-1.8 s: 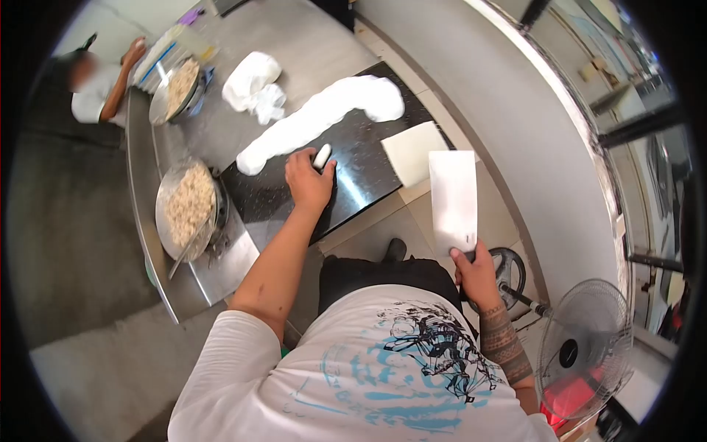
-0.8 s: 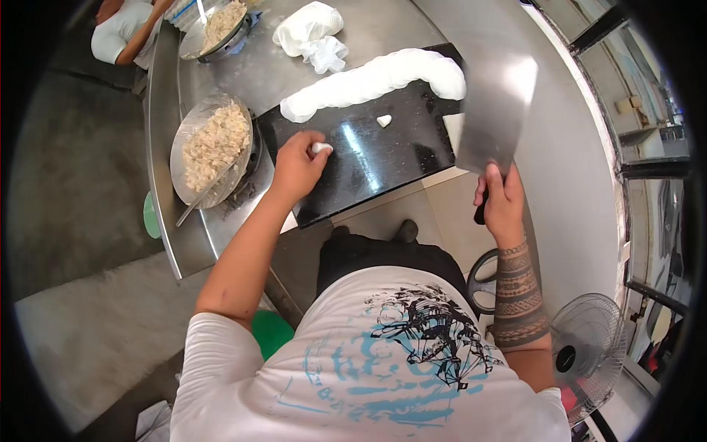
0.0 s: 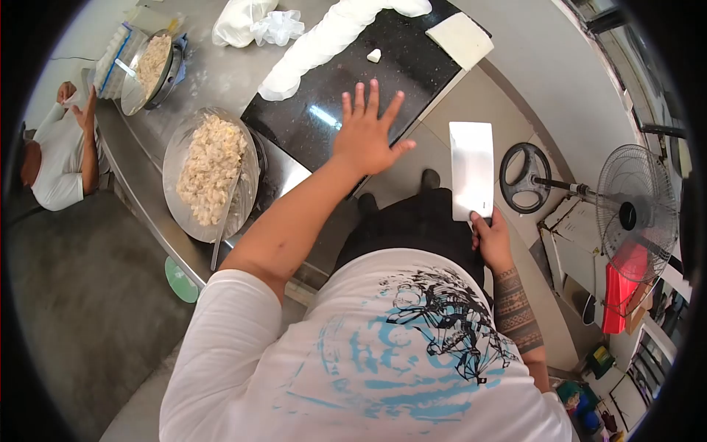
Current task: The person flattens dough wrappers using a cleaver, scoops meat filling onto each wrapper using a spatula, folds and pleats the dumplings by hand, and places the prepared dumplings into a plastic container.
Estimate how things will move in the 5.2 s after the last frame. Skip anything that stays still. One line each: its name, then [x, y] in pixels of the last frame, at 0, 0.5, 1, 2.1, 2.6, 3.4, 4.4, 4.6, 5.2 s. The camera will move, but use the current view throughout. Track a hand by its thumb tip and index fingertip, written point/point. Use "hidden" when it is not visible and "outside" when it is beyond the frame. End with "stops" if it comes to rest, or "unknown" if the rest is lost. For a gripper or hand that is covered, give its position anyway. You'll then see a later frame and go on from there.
steel cleaver with black handle: [472, 177] [422, 136] [412, 162] [398, 158] [400, 149] [412, 113] [380, 160] [425, 145] [511, 105]
piece of white dough: [353, 152] [364, 143] [364, 143] [364, 143] [364, 143] [364, 143] [333, 140] [339, 85] hidden
small white dough scrap: [374, 55] [374, 55] [374, 55] [374, 55] [374, 55] [374, 55] [374, 55] [374, 55] [367, 68]
left hand: [415, 142]/[403, 90] [371, 84]/[338, 52] [416, 143]/[416, 98] [403, 149]/[416, 101] [402, 137]/[417, 90] [415, 86]/[427, 50] [324, 119]/[326, 107] [336, 73]/[339, 62] outside
right hand: [473, 213]/[475, 213] [452, 170]/[453, 160] [434, 177]/[427, 160] [417, 183]/[419, 158] [415, 178]/[420, 157] [431, 137]/[435, 120] [401, 195]/[409, 182] [443, 180]/[448, 177] [530, 132]/[527, 128]

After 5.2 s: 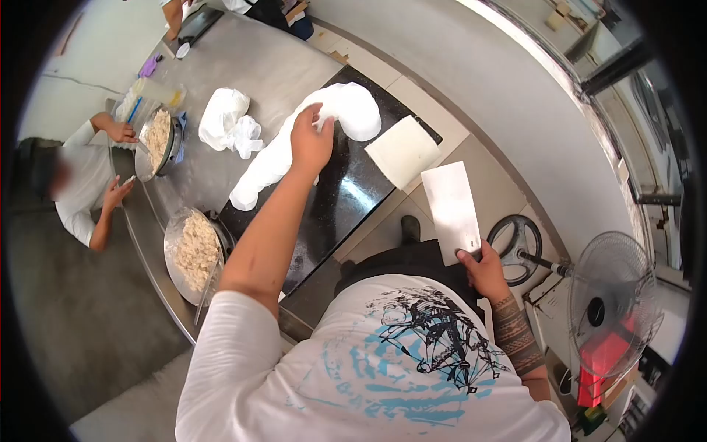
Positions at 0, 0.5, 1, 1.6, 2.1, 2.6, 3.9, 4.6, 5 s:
steel cleaver with black handle: [453, 217] [375, 176] [295, 228] [292, 218] stops
small white dough scrap: [301, 196] [294, 207] [289, 315] [127, 397] hidden hidden hidden hidden hidden
row of overlapping white dough wrappers: [289, 141] [289, 141] [289, 141] [289, 141] [289, 141] [289, 141] [289, 141] [285, 151] [286, 156]
left hand: [332, 118]/[319, 106] [297, 206]/[294, 202] [296, 314]/[290, 312] [132, 392]/[124, 402] [201, 346]/[207, 350] [277, 302]/[280, 304] [288, 260]/[287, 256] [226, 195]/[225, 197] [230, 191]/[230, 200]
right hand: [460, 252]/[464, 243] [401, 204]/[403, 194] [327, 225]/[317, 217] [320, 229]/[299, 210] [318, 231]/[303, 213] [327, 272]/[326, 258] [353, 106]/[349, 103] [310, 94]/[301, 94] [300, 106]/[293, 110]

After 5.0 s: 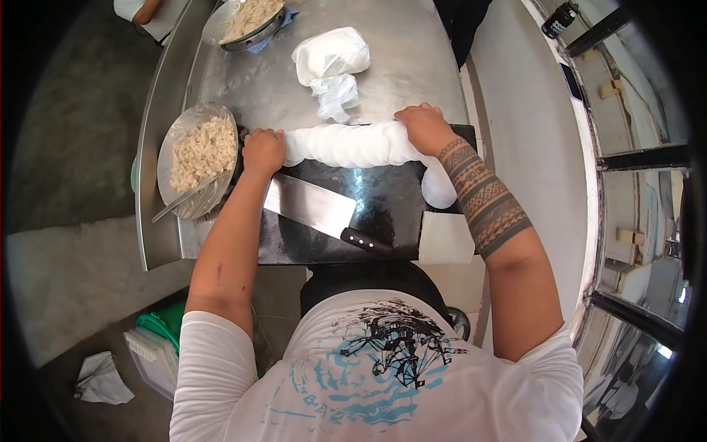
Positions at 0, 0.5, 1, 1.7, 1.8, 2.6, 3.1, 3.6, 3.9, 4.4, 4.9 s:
row of overlapping white dough wrappers: [353, 145] [355, 145] [354, 144] [342, 145] [337, 146] [341, 150] [348, 151] [361, 154] [381, 155] [371, 203] [386, 193]
left hand: [280, 132]/[272, 136] [282, 135]/[273, 134] [283, 138]/[272, 133] [283, 133]/[273, 137] [281, 132]/[275, 135] [291, 139]/[279, 135] [304, 136]/[297, 135] [343, 141]/[339, 125] [389, 148]/[383, 123] [299, 189]/[290, 161] [328, 222]/[326, 212]
right hand: [409, 123]/[399, 118] [411, 129]/[410, 126] [410, 133]/[405, 127] [470, 171]/[468, 169] [479, 168]/[478, 169] [396, 133]/[403, 131] [399, 138]/[411, 131] [390, 141]/[387, 128] [406, 158]/[403, 135] [457, 184]/[455, 171] [441, 223]/[444, 215]

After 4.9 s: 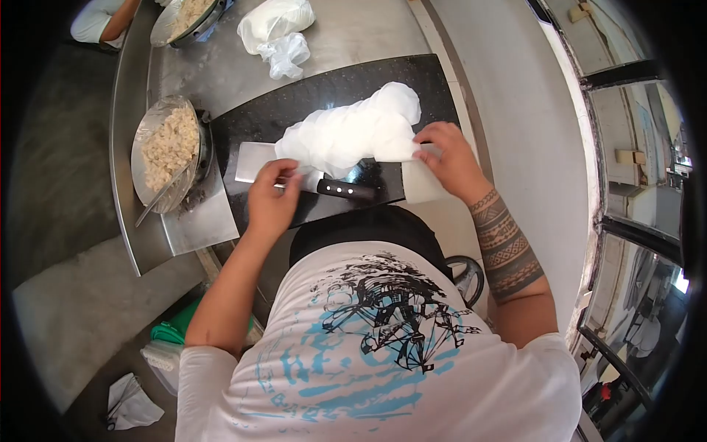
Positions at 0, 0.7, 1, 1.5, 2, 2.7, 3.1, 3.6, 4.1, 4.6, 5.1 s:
row of overlapping white dough wrappers: [351, 131] [367, 132] [363, 134] [358, 137] [334, 139] stops
white plastic bag of dough: [277, 31] [277, 31] [277, 31] [277, 31] [277, 31] [277, 31] [269, 19] [266, 9] stops
left hand: [298, 176]/[293, 165] [379, 125]/[378, 115] [375, 118]/[375, 112] [372, 116]/[375, 112] [378, 190]/[386, 174] [276, 255]/[276, 246] [252, 274]/[253, 268] [222, 261]/[223, 257] [261, 311]/[261, 312] [208, 372]/[207, 371] [201, 398]/[199, 396]
right hand: [419, 152]/[420, 143] [408, 117]/[407, 103] [399, 137]/[397, 122] [395, 126]/[395, 120] [416, 104]/[417, 100] [277, 90]/[273, 69] [261, 61]/[275, 38] [238, 71]/[243, 51] [251, 286]/[255, 290] [207, 332]/[223, 333] [165, 362]/[170, 357]

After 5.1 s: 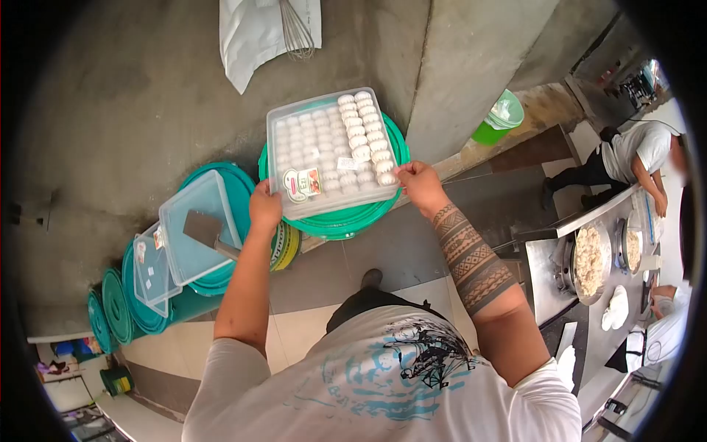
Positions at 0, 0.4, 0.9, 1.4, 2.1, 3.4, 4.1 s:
clear plastic container with two rows of dumplings: [331, 152] [341, 159] [556, 276] [588, 352] [596, 326] stops
left hand: [277, 189]/[275, 181] [273, 200]/[266, 183] [508, 275]/[515, 241] [590, 333]/[589, 320] [578, 332]/[587, 319] [565, 377]/[571, 377] [561, 375]/[566, 376]
right hand: [394, 167]/[395, 174] [412, 186]/[409, 186] [556, 357]/[567, 336] [577, 397]/[578, 388] [588, 363]/[586, 360] [556, 402]/[559, 399] [555, 403]/[557, 401]

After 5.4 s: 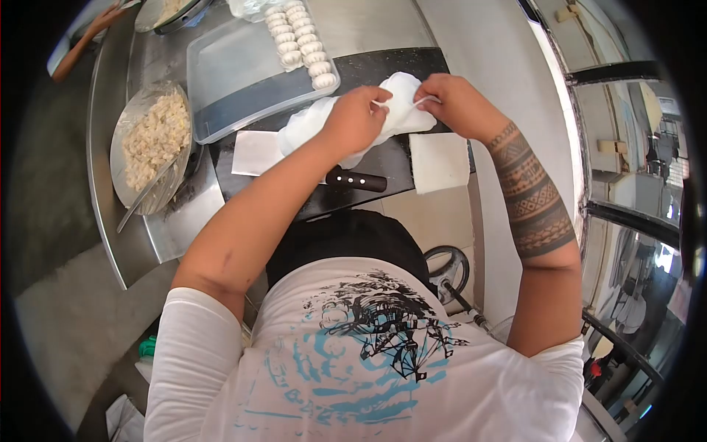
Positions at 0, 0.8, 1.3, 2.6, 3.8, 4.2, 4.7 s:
row of overlapping white dough wrappers: [381, 114] [363, 117] stops
single round white dough wrapper: hidden [420, 157] [409, 159] [411, 158] [399, 175] [326, 171] [178, 247]
left hand: [381, 112]/[386, 99] [410, 149]/[414, 153] [408, 158]/[411, 150] [409, 163]/[412, 151] [397, 178]/[404, 164] [305, 170]/[323, 155] [177, 206]/[217, 182]
right hand: [424, 103]/[424, 98] [433, 182]/[423, 161] [425, 143]/[429, 134] [409, 132]/[413, 133] [406, 94]/[408, 87] [348, 204]/[341, 176] [160, 228]/[166, 226]

